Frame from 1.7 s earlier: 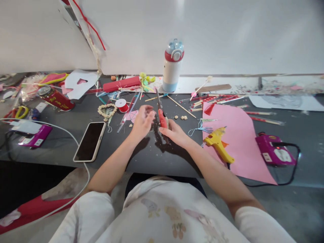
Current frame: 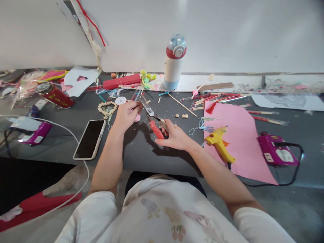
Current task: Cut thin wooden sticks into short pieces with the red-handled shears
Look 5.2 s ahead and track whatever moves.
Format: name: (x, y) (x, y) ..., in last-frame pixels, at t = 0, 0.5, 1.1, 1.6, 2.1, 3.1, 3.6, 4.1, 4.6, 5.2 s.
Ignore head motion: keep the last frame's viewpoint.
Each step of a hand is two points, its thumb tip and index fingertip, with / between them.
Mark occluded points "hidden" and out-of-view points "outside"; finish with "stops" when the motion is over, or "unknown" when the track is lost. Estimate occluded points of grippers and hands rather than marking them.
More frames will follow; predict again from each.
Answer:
red-handled shears: (153, 120) (155, 118) (157, 115) (157, 115) (162, 112) (155, 119) (156, 117) (157, 114) stops
thin wooden stick: (145, 103) (146, 101) (147, 99) (147, 99) (153, 96) (146, 103) (147, 100) stops
left hand: (142, 106)/(141, 113) (152, 104)/(156, 105) (166, 124)/(166, 117) (165, 124)/(165, 118) (148, 105)/(151, 104) (145, 105)/(143, 112) (142, 100)/(141, 100) (165, 119)/(165, 116) stops

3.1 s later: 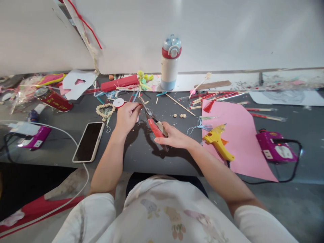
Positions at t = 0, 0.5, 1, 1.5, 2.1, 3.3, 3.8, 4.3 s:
red-handled shears: (152, 120) (153, 118) (154, 115) (154, 116) (154, 115) (151, 120) (152, 120) (160, 114)
thin wooden stick: (143, 104) (144, 101) (145, 100) (144, 100) (145, 100) (143, 104) (143, 104) (148, 95)
left hand: (141, 106)/(141, 114) (138, 102)/(138, 101) (162, 120)/(163, 116) (162, 122)/(160, 119) (162, 120)/(161, 118) (142, 105)/(139, 115) (142, 105)/(140, 114) (154, 112)/(159, 112)

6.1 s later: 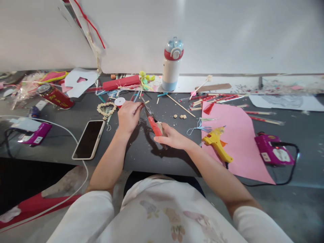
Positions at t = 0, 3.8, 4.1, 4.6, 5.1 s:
red-handled shears: (152, 119) (153, 118) (152, 120) (153, 120) (159, 116)
left hand: (143, 105)/(143, 107) (142, 106)/(143, 107) (142, 106)/(140, 114) (143, 105)/(142, 110) (156, 114)/(153, 124)
right hand: (152, 138)/(159, 133) (152, 137)/(159, 132) (152, 140)/(160, 132) (152, 138)/(160, 133) (156, 129)/(161, 130)

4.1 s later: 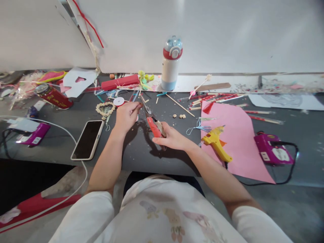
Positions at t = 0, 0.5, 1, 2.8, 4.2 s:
red-handled shears: (151, 119) (152, 119) (159, 115) (157, 115) hidden
left hand: (141, 106)/(139, 114) (142, 105)/(141, 109) (155, 114)/(152, 124) (165, 118)/(162, 120) (159, 112)/(162, 117)
right hand: (151, 140)/(159, 132) (151, 138)/(160, 133) (155, 129)/(160, 129) (158, 129)/(159, 130) unknown

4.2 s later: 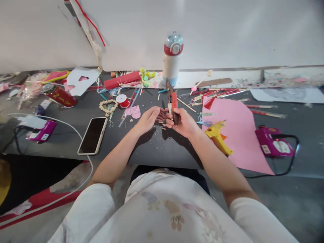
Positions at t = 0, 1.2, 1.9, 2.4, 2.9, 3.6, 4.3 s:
left hand: (161, 107)/(164, 112) (155, 74)/(156, 74) (159, 75)/(158, 73) (159, 69)/(159, 71) (151, 80)/(150, 83) (158, 113)/(157, 114) (163, 109)/(162, 111)

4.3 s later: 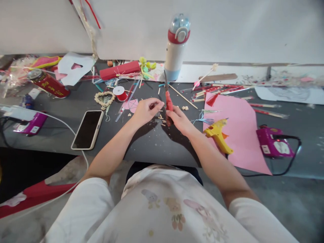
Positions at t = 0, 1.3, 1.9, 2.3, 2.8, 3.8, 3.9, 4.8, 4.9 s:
red-handled shears: (168, 99) (161, 99) (160, 103) (163, 103) (171, 93) (181, 91) (181, 91) (188, 87) (188, 87)
left hand: (163, 104)/(162, 107) (166, 107)/(162, 108) (167, 105)/(161, 106) (169, 107)/(163, 107) (157, 98)/(160, 98) (171, 117)/(172, 112) (171, 117)/(172, 113) (169, 111)/(166, 113) (167, 109)/(163, 111)
right hand: (165, 111)/(167, 113) (161, 114)/(163, 112) (164, 106)/(162, 114) (166, 104)/(163, 113) (174, 105)/(169, 107) (185, 94)/(169, 98) (187, 93)/(170, 99) (191, 93)/(176, 97) (188, 95)/(176, 98)

